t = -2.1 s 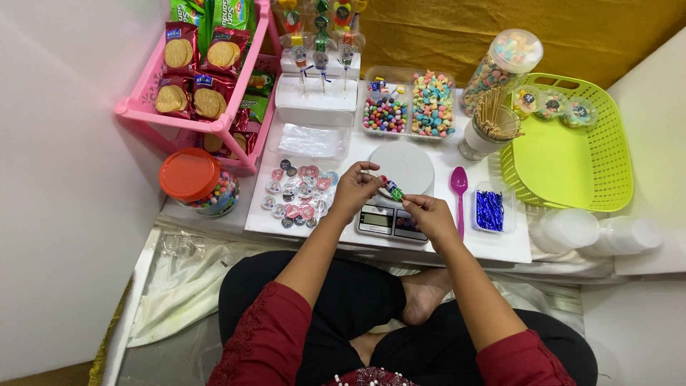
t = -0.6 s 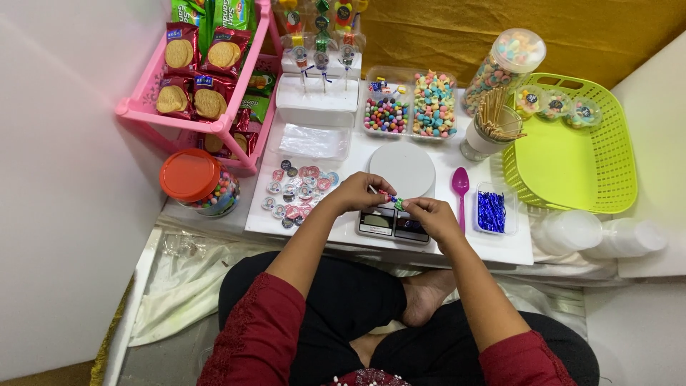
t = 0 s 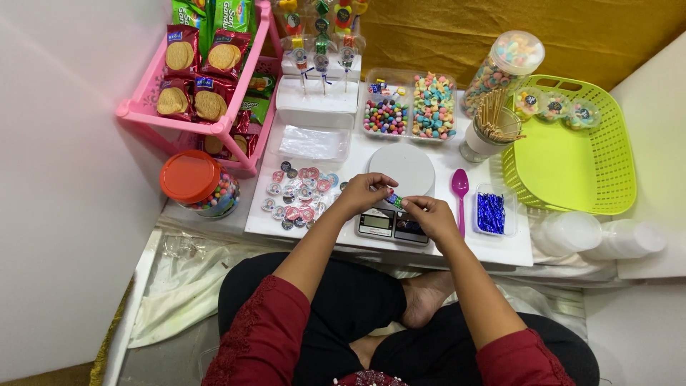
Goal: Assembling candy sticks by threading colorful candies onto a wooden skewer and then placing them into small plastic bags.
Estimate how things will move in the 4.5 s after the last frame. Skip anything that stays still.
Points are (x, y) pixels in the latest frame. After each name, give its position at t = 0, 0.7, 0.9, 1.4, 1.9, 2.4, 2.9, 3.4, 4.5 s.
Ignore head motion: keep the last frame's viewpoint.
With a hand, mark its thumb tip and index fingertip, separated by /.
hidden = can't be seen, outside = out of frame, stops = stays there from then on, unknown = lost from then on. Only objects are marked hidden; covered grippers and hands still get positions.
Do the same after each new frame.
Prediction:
left hand: (389, 193)/(394, 186) (384, 191)/(393, 183) (384, 193)/(390, 180) (383, 196)/(387, 186) (383, 200)/(388, 180) (370, 193)/(374, 179) (370, 189)/(372, 185) (371, 189)/(373, 187) (330, 165)/(329, 146)
right hand: (401, 205)/(401, 203) (408, 201)/(409, 196) (410, 199)/(412, 189) (412, 202)/(411, 194) (412, 201)/(411, 190) (424, 202)/(421, 194) (408, 199)/(408, 193) (410, 200)/(409, 197) (440, 216)/(440, 210)

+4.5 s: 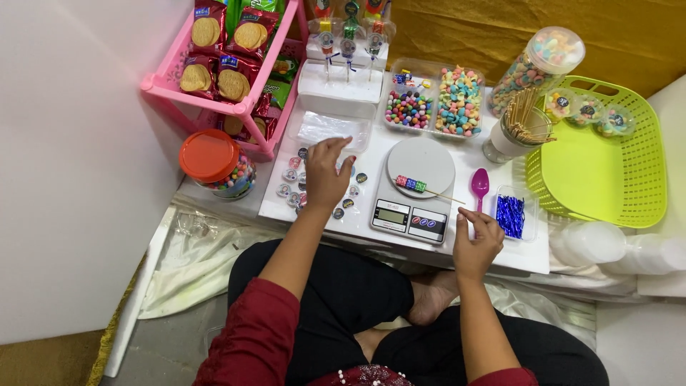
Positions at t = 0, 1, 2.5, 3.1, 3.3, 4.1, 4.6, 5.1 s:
small clear plastic bag: hidden (342, 107) (411, 193) (413, 193) (409, 198) (386, 218) stops
left hand: (352, 157)/(352, 137) (331, 113)/(333, 111) (392, 209)/(390, 213) (394, 209)/(392, 213) (395, 210)/(394, 207) (359, 190)/(356, 185) (373, 199)/(373, 202) (383, 216)/(381, 211)
right hand: (459, 217)/(459, 211) (459, 216)/(459, 209) (416, 217)/(419, 215) (433, 209)/(430, 205) (430, 211)/(426, 209) (416, 224)/(415, 227) (405, 224)/(405, 222) (406, 228)/(408, 224)

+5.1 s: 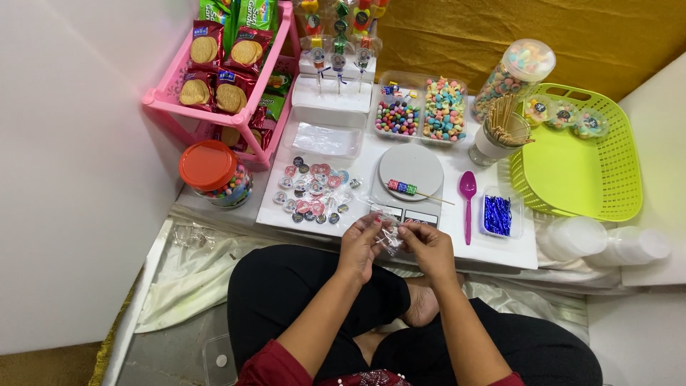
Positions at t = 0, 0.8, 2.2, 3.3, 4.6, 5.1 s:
wooden skewer with red, blue and green candies: (403, 188) (402, 187) (401, 193) (384, 189) (388, 182) (394, 187)
small clear plastic bag: (381, 223) (343, 183) (370, 183) (389, 201) (392, 194) (396, 194)
left hand: (379, 219)/(376, 215) (352, 183)/(350, 182) (373, 181)/(369, 181) (387, 199)/(385, 195) (394, 201)/(398, 196) (401, 207)/(403, 204)
right hand: (401, 231)/(403, 226) (439, 206)/(438, 201) (438, 212)/(436, 209) (406, 238)/(405, 236) (402, 235)/(402, 233) (400, 237)/(399, 233)

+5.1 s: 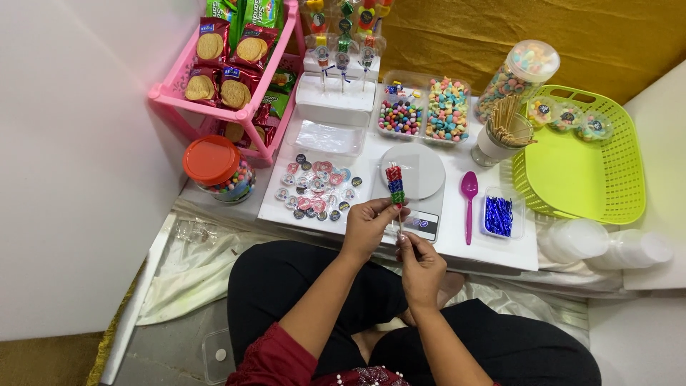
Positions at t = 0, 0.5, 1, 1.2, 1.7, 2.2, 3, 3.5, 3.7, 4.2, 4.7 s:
wooden skewer with red, blue and green candies: (396, 186) (390, 183) (387, 180) (390, 181) (394, 179) (389, 175) (386, 178) (383, 178) (381, 179) (377, 171) (383, 172)
small clear plastic bag: (398, 193) (393, 194) (391, 192) (394, 193) (398, 190) (394, 187) (392, 188) (388, 189) (387, 190) (383, 182) (387, 184)
left hand: (403, 205)/(405, 203) (395, 203)/(400, 203) (389, 202)/(395, 200) (394, 202)/(400, 200) (396, 206)/(403, 199) (391, 202)/(398, 195) (391, 200)/(398, 200) (386, 199)/(394, 199) (383, 199)/(392, 197) (382, 193)/(390, 192) (387, 193)/(394, 191)
right hand: (402, 236)/(401, 232) (396, 237)/(395, 232) (394, 236)/(395, 231) (396, 236)/(396, 231) (398, 235)/(397, 230) (392, 233)/(391, 230) (391, 240)/(389, 242) stops

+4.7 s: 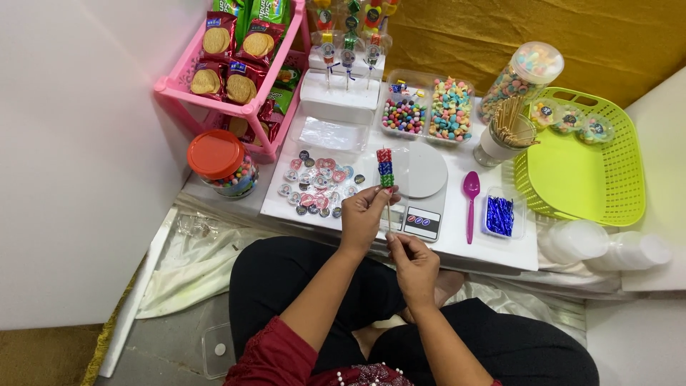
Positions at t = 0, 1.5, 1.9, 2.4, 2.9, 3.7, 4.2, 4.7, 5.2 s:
wooden skewer with red, blue and green candies: (386, 169) (414, 210) (406, 196) (409, 205) (415, 219) (425, 235) (399, 204) (399, 205) (402, 209)
small clear plastic bag: (390, 181) (412, 221) (407, 209) (408, 217) (413, 228) (421, 240) (401, 215) stops
left hand: (389, 190)/(397, 188) (409, 234)/(408, 233) (407, 220)/(404, 216) (406, 229)/(402, 222) (410, 239)/(408, 233) (408, 254)/(410, 246) (402, 220)/(399, 216) (402, 224)/(398, 218) (405, 228)/(401, 221)
right hand: (389, 237)/(388, 237) (415, 217)/(414, 217) (390, 246)/(406, 206) (406, 234)/(411, 210) (409, 226)/(410, 223) (444, 209)/(433, 200) (411, 226)/(413, 217) (403, 230)/(407, 223) (402, 235)/(406, 228)

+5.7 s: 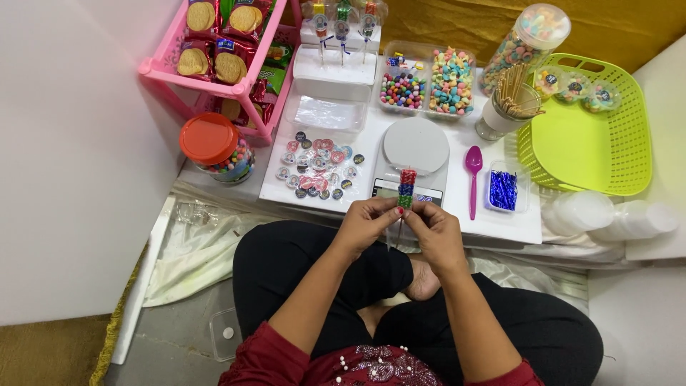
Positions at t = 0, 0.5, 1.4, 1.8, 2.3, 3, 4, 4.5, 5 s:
wooden skewer with red, blue and green candies: (406, 190) (417, 187) (417, 187) (410, 197) (409, 192) (418, 192) (421, 181) (422, 191) (394, 180)
small clear plastic bag: (404, 202) (413, 199) (413, 199) (407, 208) (405, 206) (414, 206) (417, 193) (417, 203) (396, 192)
left hand: (403, 211)/(400, 198) (404, 209)/(401, 205) (411, 211)/(406, 204) (405, 220)/(401, 213) (404, 215)/(402, 221) (417, 217)/(414, 229) (416, 212)/(415, 220) (414, 219)/(412, 227) (399, 209)/(403, 215)
right hand: (405, 214)/(402, 215) (409, 210)/(408, 211) (410, 209)/(409, 206) (404, 218)/(403, 213) (401, 218)/(403, 220) (410, 218)/(407, 211) (459, 147)/(441, 142) (408, 160)/(407, 160) (523, 139)/(519, 130)

